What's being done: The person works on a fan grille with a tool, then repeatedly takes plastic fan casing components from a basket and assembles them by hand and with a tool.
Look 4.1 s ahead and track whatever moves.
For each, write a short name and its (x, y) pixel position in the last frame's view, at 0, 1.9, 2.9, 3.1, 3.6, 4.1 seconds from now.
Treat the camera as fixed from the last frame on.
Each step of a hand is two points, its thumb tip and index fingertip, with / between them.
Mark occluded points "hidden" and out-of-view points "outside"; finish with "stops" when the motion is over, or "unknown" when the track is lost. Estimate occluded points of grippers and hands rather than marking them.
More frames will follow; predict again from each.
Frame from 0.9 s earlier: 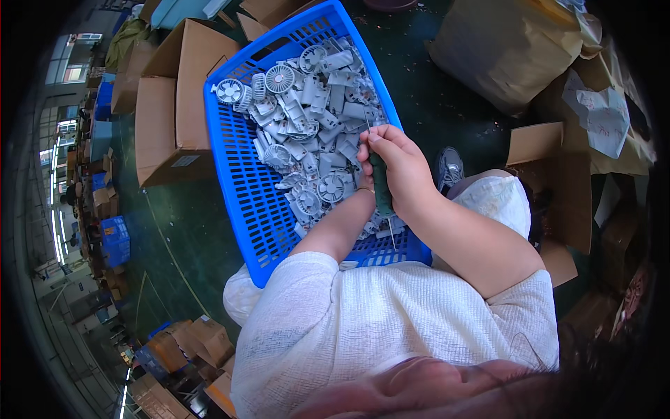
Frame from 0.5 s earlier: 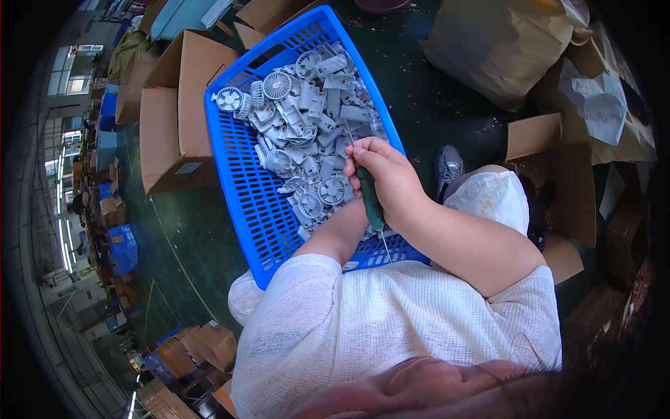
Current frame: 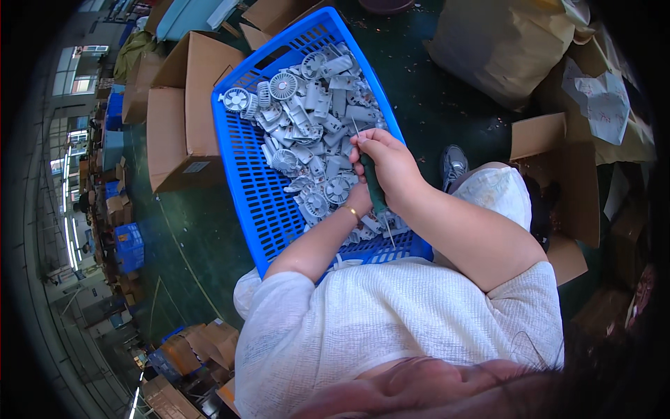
green-handled screwdriver: (374, 186) (326, 197) (334, 185) (335, 184) (385, 159) (374, 180)
white plastic fan casing: hidden (308, 194) (308, 196) (182, 151) hidden hidden
left hand: (378, 177)/(376, 175) (315, 205)/(309, 194) (309, 200)/(312, 189) (182, 170)/(190, 158) (355, 171)/(352, 169) (386, 170)/(382, 174)
right hand: (361, 140)/(354, 143) (332, 200)/(335, 196) (336, 190)/(338, 187) (336, 187)/(339, 186) (378, 114)/(369, 116) (363, 136)/(356, 141)

